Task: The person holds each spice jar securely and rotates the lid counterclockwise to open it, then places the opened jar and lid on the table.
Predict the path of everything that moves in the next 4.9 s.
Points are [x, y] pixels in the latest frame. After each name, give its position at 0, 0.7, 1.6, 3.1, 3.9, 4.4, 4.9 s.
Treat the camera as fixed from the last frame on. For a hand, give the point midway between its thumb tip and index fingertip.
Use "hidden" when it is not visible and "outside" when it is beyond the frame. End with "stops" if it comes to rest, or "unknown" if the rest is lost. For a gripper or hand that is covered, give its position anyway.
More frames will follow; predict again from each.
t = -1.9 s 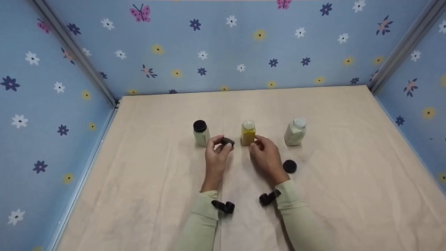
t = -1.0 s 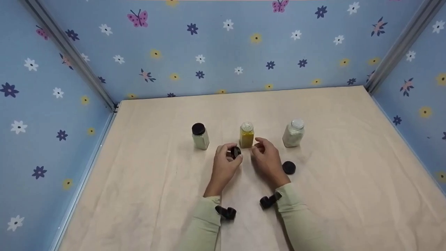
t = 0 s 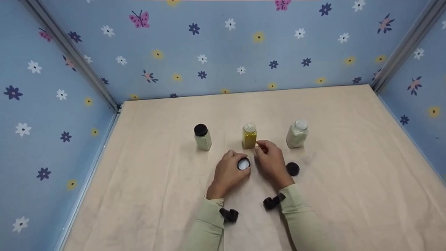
black jar lid with white lining: [293, 169] [293, 169] hidden [290, 163] [289, 155] stops
right hand: [251, 141] [251, 144] [261, 149] [280, 160] [277, 149] [278, 151] [282, 153]

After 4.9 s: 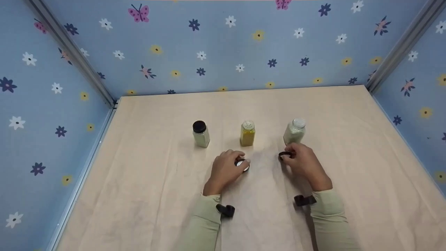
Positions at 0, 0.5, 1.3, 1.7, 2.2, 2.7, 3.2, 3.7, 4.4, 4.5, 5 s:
left hand: [242, 154] [239, 151] [216, 151] [210, 149] [197, 146] [188, 139] [189, 131] stops
right hand: [279, 151] [281, 148] [268, 147] [250, 150] [241, 152] [240, 152] [236, 151] [231, 147] [222, 139] [220, 139] [209, 133]

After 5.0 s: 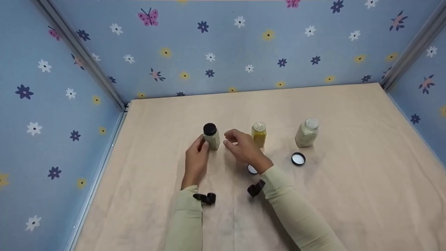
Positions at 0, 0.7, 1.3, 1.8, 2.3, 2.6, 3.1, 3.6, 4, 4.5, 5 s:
right hand: [220, 135] [213, 127] stops

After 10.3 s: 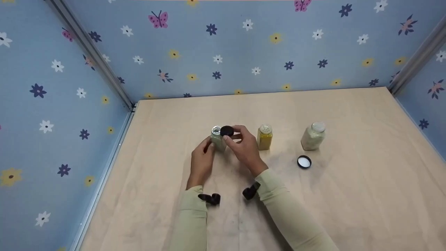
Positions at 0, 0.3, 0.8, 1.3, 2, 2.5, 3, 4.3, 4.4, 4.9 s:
black jar lid with white lining: [226, 131] [229, 133] [232, 138] [232, 140] [233, 144] [232, 147] [231, 152] [231, 155] stops
right hand: [222, 129] [224, 131] [228, 136] [227, 138] [227, 141] [225, 143] [224, 148] [225, 149] stops

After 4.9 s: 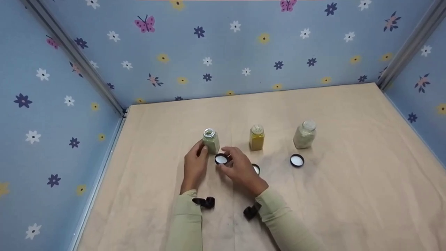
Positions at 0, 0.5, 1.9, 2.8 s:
black jar lid with white lining: [222, 159] [221, 162] [220, 169] [220, 171]
right hand: [216, 154] [215, 157] [215, 166] [215, 166]

